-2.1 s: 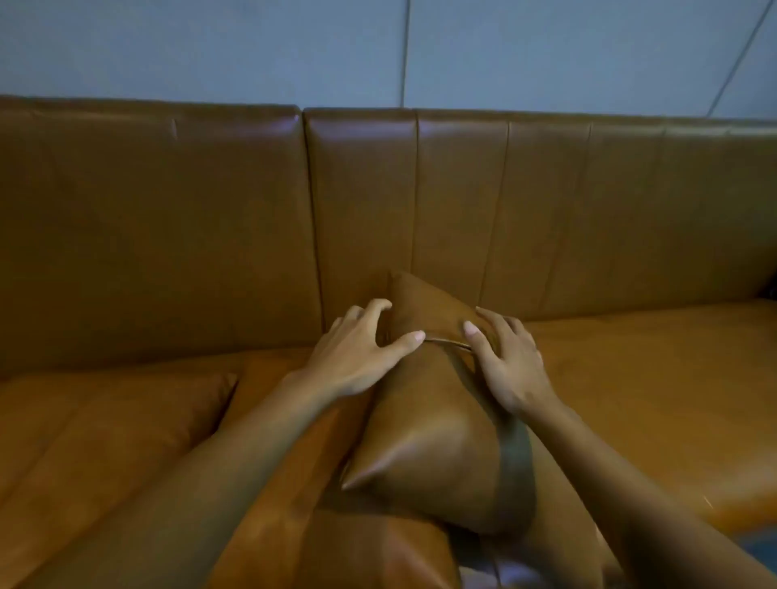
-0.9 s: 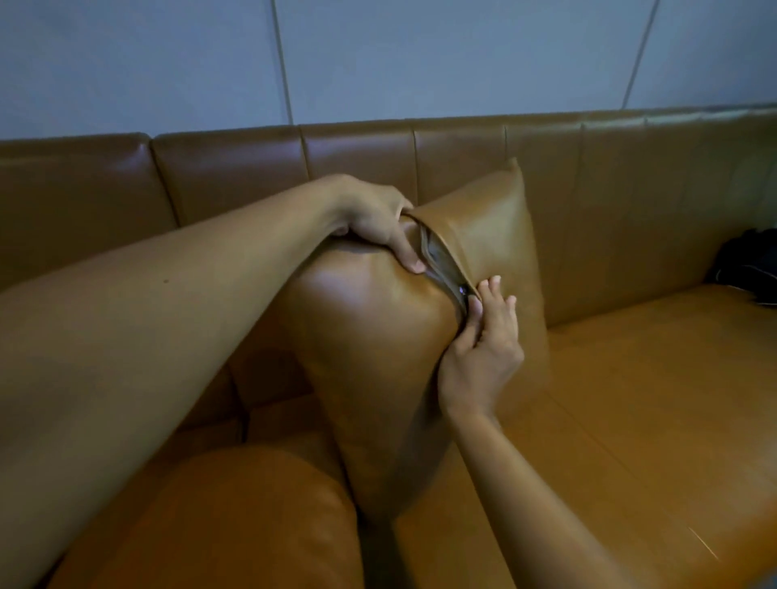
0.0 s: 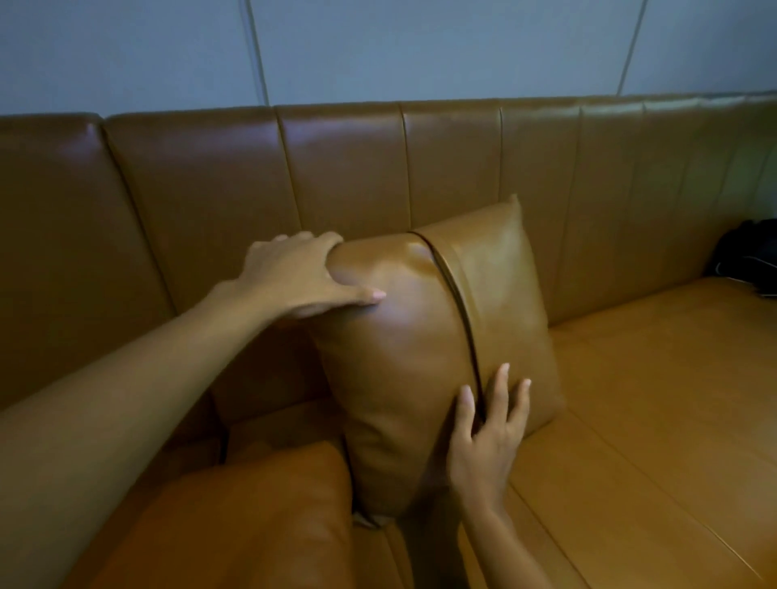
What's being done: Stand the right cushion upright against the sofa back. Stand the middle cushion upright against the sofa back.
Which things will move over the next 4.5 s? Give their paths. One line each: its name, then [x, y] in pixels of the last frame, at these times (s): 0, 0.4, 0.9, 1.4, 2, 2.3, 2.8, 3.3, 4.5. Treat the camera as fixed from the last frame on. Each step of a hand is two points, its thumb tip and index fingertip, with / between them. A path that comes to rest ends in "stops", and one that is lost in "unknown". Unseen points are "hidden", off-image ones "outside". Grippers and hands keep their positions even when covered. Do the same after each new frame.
olive-brown leather cushion: [431, 352] [422, 358] [401, 315] [400, 314] [413, 309] stops
tan leather cushion: [243, 522] [243, 522] [243, 522] [243, 522] [243, 522] [243, 522] [243, 522] outside outside
left hand: [389, 289]/[341, 243] [382, 333]/[313, 322] [358, 316]/[308, 281] [353, 319]/[300, 284] [216, 391]/[142, 318] [71, 484]/outside outside/[52, 543] outside outside
right hand: [465, 393]/[502, 364] [441, 401]/[506, 395] [360, 407]/[447, 370] [356, 404]/[443, 373] [188, 414]/[261, 333] [49, 491]/[154, 380] [116, 558]/[184, 476] outside/[195, 543] outside

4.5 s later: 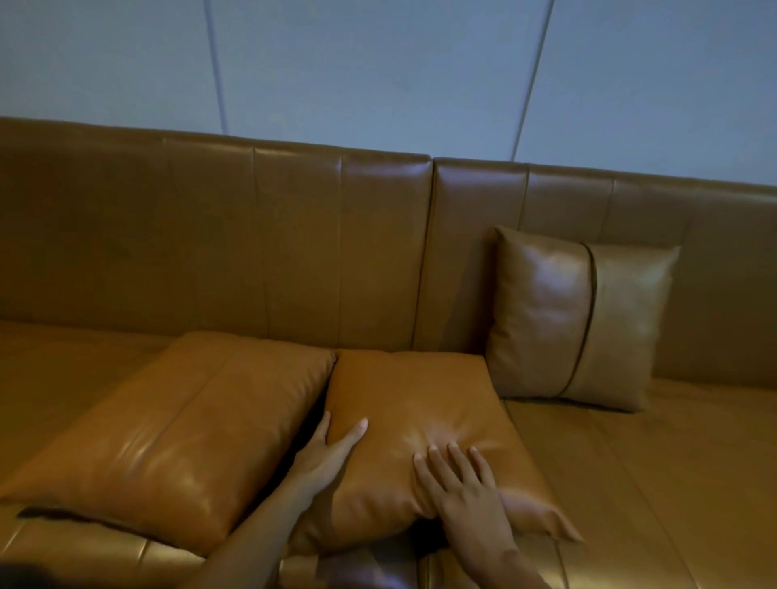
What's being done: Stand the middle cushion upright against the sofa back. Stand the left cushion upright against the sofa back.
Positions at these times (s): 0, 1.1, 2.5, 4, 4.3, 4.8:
tan leather cushion: [419, 437] [416, 339] [408, 318] [381, 313] stops
tan leather cushion: [182, 431] [182, 431] [182, 431] [182, 431] [182, 431] [203, 443]
left hand: [364, 413]/[328, 411] [410, 290]/[397, 257] [403, 301]/[401, 269] [177, 317]/[159, 278] [177, 357]/[152, 324] [175, 384]/[148, 361]
right hand: [445, 513]/[434, 495] [432, 278]/[438, 264] [414, 290]/[428, 261] [181, 307]/[204, 276] [174, 370]/[192, 341] [186, 377]/[201, 360]

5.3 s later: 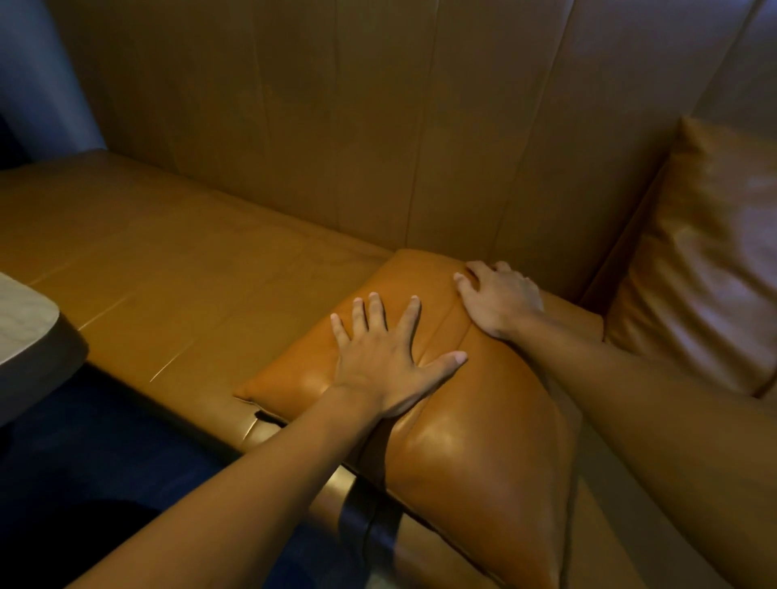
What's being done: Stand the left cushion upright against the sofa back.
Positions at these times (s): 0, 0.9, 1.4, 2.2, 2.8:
tan leather cushion: [431, 395] [432, 389] [438, 373] [500, 288] [496, 276]
left hand: [458, 351]/[412, 292] [466, 348]/[430, 291] [461, 356]/[428, 289] [475, 213]/[429, 151] [500, 148]/[481, 146]
right hand: [458, 273]/[470, 265] [486, 262]/[500, 279] [493, 229]/[499, 256] [504, 160]/[513, 175] [656, 181]/[729, 150]

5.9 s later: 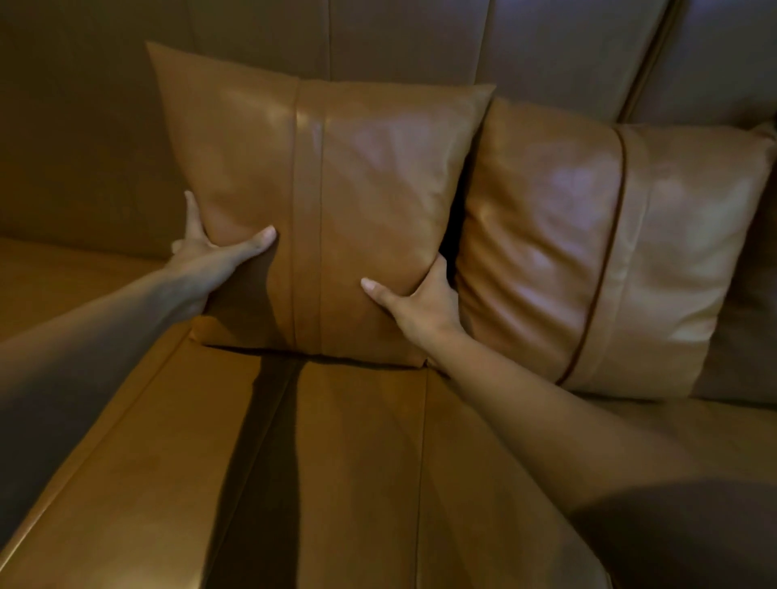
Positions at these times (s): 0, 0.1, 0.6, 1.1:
left hand: [261, 223]/[189, 190] [265, 223]/[197, 189] [287, 222]/[215, 185] [345, 270]/[334, 206]
right hand: [364, 275]/[432, 244] [358, 274]/[429, 246] [376, 268]/[440, 239] [368, 284]/[376, 199]

